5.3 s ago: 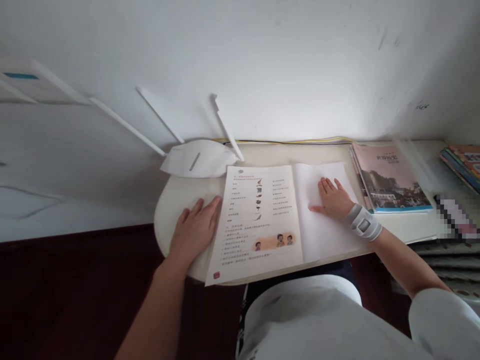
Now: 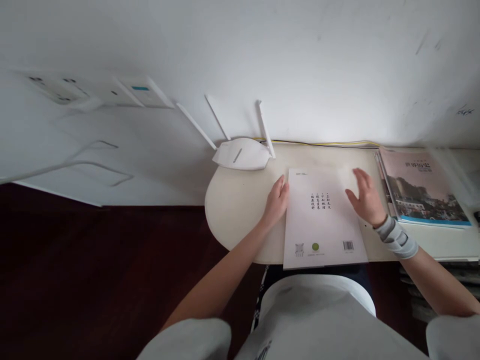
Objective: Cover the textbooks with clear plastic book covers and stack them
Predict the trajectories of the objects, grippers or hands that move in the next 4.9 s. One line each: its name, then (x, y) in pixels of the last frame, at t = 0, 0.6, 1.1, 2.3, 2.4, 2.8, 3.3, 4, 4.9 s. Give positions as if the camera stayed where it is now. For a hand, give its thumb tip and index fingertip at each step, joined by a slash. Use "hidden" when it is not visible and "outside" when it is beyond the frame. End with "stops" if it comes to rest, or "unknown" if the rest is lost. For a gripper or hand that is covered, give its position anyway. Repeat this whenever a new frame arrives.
colorful cartoon-cover textbook: (323, 217) (327, 213) (328, 214) (392, 209) (393, 209) (351, 211) (345, 210) (348, 210) (344, 211)
clear plastic book cover: (326, 217) (332, 213) (332, 214) (327, 206) (327, 206) (280, 211) (272, 213) stops
left hand: (287, 185)/(289, 177) (283, 214)/(285, 199) (285, 214)/(287, 202) (294, 207)/(289, 186) (291, 207)/(291, 190) (229, 207)/(234, 199) (342, 241)/(333, 214) (346, 242)/(336, 212) (304, 211)/(301, 213)
right hand: (346, 190)/(348, 172) (295, 219)/(291, 212) (291, 209)/(288, 211) (408, 199)/(395, 192) (412, 199)/(398, 192) (383, 209)/(372, 205) (377, 212)/(373, 203) (369, 211)/(374, 197) (304, 202)/(304, 177)

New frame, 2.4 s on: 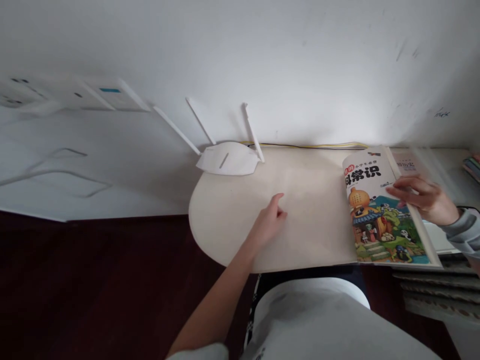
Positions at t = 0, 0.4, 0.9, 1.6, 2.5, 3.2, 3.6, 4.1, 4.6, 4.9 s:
colorful cartoon-cover textbook: (383, 210) (343, 213) (336, 213) (340, 212) (336, 214) (334, 216) (337, 217) (332, 216) stops
clear plastic book cover: (319, 210) (271, 217) (263, 220) (263, 220) (265, 219) (263, 217) (265, 217) (261, 219) stops
left hand: (283, 213)/(282, 195) (216, 216)/(222, 207) (335, 244)/(325, 217) (340, 245)/(329, 215) (295, 216)/(293, 218) (269, 220)/(269, 210) (259, 217)/(265, 213) (283, 237)/(280, 218) (277, 230)/(271, 216) (272, 229)/(276, 221)
right hand: (399, 200)/(387, 193) (374, 209)/(363, 206) (368, 213)/(364, 204) (360, 213)/(365, 198) (296, 207)/(294, 182) (289, 220)/(289, 205) (292, 220)/(294, 206) (282, 205)/(277, 198) (287, 215)/(288, 211) (287, 219)/(283, 213)

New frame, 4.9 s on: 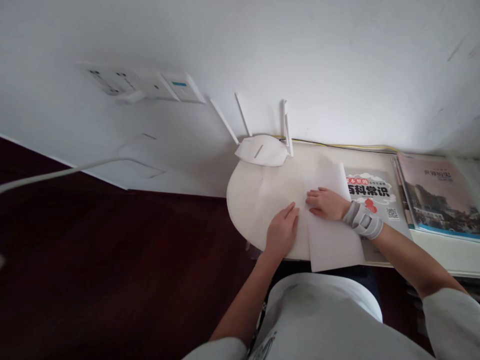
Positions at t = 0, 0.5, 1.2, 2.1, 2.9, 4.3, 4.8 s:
colorful cartoon-cover textbook: (356, 215) (355, 213) (355, 211) (355, 210) (352, 210) (348, 215) (343, 215)
left hand: (298, 217)/(301, 212) (310, 226)/(310, 224) (304, 226)/(300, 208) (296, 234)/(293, 243) (296, 233)/(296, 233) (327, 254)/(335, 236) (320, 253)/(329, 234)
right hand: (312, 211)/(308, 205) (322, 256)/(312, 228) (323, 248)/(316, 239) (309, 253)/(306, 241) (320, 211)/(315, 194) (327, 182)/(325, 168) (329, 182)/(325, 167)

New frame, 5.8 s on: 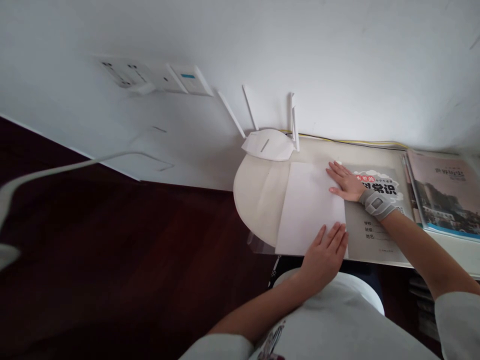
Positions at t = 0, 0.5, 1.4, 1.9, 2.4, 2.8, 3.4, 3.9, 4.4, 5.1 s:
colorful cartoon-cover textbook: (345, 211) (344, 211) (379, 216) (380, 214) (357, 215) (338, 214) (339, 214) (347, 215) stops
clear plastic book cover: (293, 207) (293, 207) (341, 201) (379, 213) (354, 211) (335, 207) (336, 206) (343, 205) stops
left hand: (339, 250)/(347, 235) (328, 253)/(330, 232) (308, 190)/(343, 197) (386, 212)/(381, 188) (338, 182)/(321, 176) (300, 176)/(292, 182) (301, 173)/(299, 175) (315, 176)/(315, 166) (365, 239)/(364, 207) (302, 176)/(303, 178)
right hand: (329, 190)/(325, 170) (326, 195)/(322, 176) (372, 181)/(355, 175) (433, 213)/(443, 190) (382, 225)/(378, 212) (371, 183)/(378, 182) (374, 181)/(374, 181) (382, 178)/(376, 174) (383, 179)/(379, 172) (383, 175)/(383, 172)

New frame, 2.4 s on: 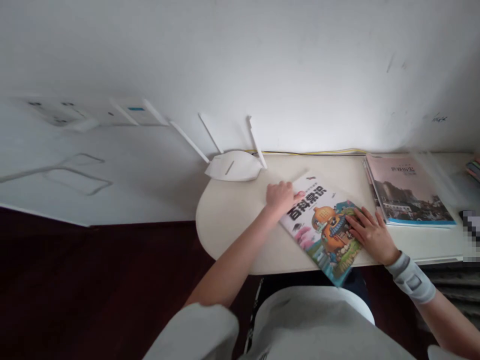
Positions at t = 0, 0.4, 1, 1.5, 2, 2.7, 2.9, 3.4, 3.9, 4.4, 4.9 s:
colorful cartoon-cover textbook: (324, 224) (308, 226) (310, 226) (316, 226) (317, 223) (318, 224) (320, 222) (316, 219) (319, 221) stops
clear plastic book cover: (325, 220) (308, 218) (310, 218) (315, 215) (316, 213) (318, 216) (319, 216) (316, 216) (319, 219) (316, 222) (318, 223)
left hand: (305, 193)/(290, 190) (268, 194)/(260, 201) (269, 190)/(268, 193) (281, 192)/(281, 182) (335, 246)/(332, 215) (269, 194)/(271, 195) (271, 191)/(273, 191) (273, 189)/(275, 185) (279, 190)/(275, 197) (316, 200)/(315, 189) (285, 201)/(279, 190)
right hand: (353, 229)/(348, 216) (339, 189)/(346, 187) (342, 186)/(342, 186) (347, 183)/(343, 180) (349, 183)/(346, 177) (349, 179)/(349, 176) (352, 175)/(352, 173) (350, 180)/(349, 178) (342, 181)/(349, 190) (317, 195)/(315, 188) (336, 198)/(340, 184)

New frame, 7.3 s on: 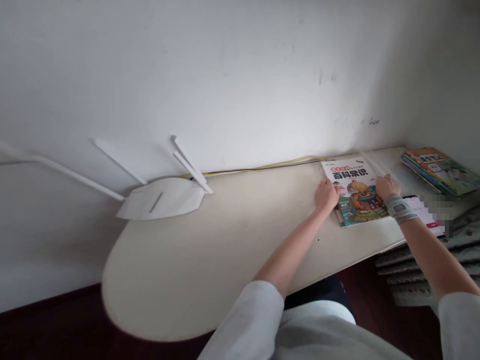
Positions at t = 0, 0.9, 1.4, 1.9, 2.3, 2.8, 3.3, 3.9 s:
clear plastic book cover: (386, 168) (394, 175) (389, 169) (289, 222) (288, 221) (284, 229) (285, 232) (260, 239)
left hand: (338, 186)/(330, 182) (369, 224)/(365, 202) (347, 223)/(345, 206) (261, 220)/(263, 207) (300, 263)/(288, 238) (302, 271)/(293, 237) (254, 269)/(243, 250) (195, 300)/(151, 289)
right hand: (379, 182)/(377, 183) (398, 181)/(400, 182) (405, 166)/(404, 167) (253, 266)/(261, 263) (315, 234)/(321, 219) (307, 257)/(297, 236) (295, 271)/(300, 235) (315, 257)/(313, 233)

